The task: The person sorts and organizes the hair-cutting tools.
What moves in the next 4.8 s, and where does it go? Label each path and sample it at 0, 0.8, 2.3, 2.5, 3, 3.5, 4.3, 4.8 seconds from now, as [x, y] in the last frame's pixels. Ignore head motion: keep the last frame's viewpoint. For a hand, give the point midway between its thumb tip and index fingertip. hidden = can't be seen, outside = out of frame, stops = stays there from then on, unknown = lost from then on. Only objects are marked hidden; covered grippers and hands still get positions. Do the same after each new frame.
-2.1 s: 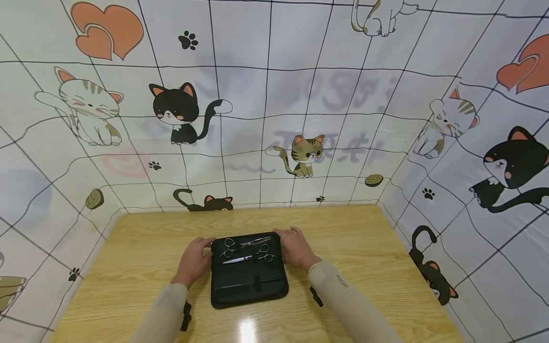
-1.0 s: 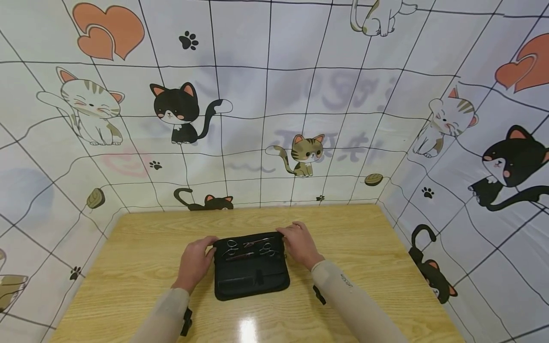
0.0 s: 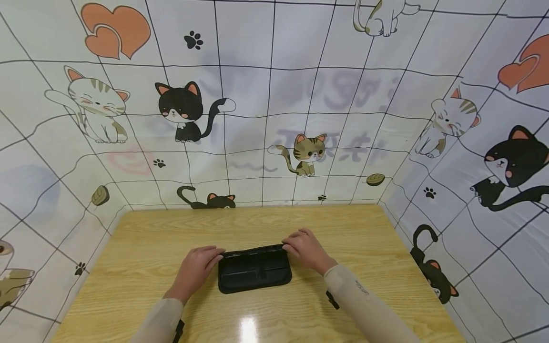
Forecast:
left hand: [227, 255] [229, 268] [245, 271] [253, 270] [263, 271] stops
right hand: [286, 246] [285, 258] [282, 263] [282, 263] unknown

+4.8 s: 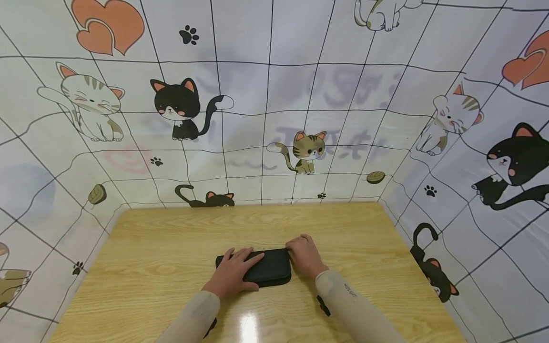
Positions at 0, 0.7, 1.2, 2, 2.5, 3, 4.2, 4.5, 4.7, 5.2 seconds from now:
right hand: [290, 251] [291, 251] [294, 254] [294, 256] [294, 257] [297, 260] [297, 275] [296, 278] [295, 280] [291, 285]

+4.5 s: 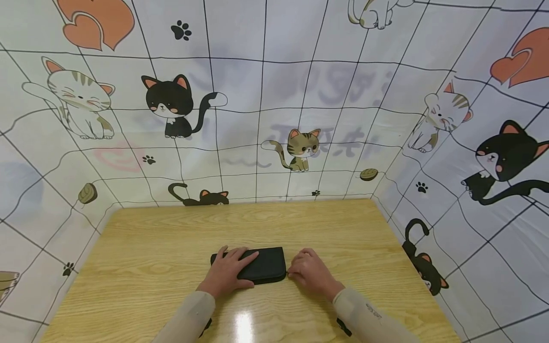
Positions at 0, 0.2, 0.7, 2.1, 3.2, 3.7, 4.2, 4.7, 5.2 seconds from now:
black zippered scissor case: [250, 266] [250, 266] [250, 265] [249, 266] [247, 266] [253, 260] [256, 257] [260, 256] [262, 255]
right hand: [291, 275] [290, 277] [286, 282] [278, 285] [281, 273] [283, 256] [281, 244] [277, 238] [277, 236]

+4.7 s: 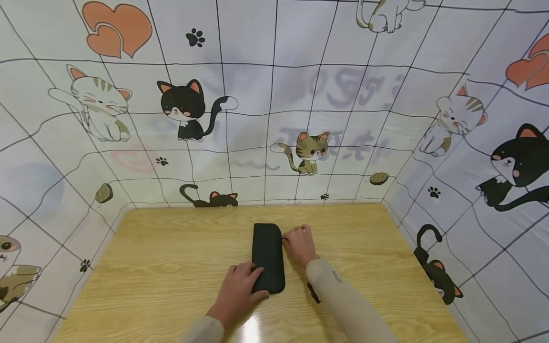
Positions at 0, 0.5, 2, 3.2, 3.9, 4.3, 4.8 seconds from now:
right hand: [285, 241] [285, 239] [288, 250] [291, 263] [292, 269] [293, 275] [293, 281]

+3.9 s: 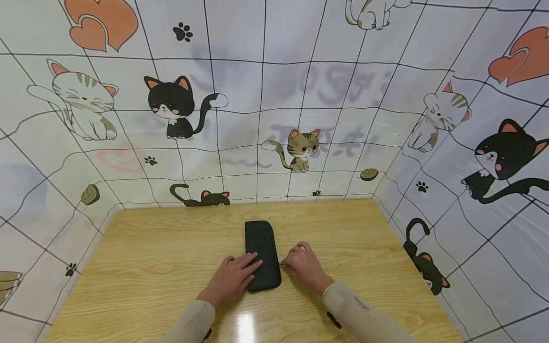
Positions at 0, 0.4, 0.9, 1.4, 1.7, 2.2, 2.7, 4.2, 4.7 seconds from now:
right hand: [285, 266] [285, 271] [286, 278] [285, 285] [282, 289] [280, 291] [280, 292] [272, 297] [269, 299]

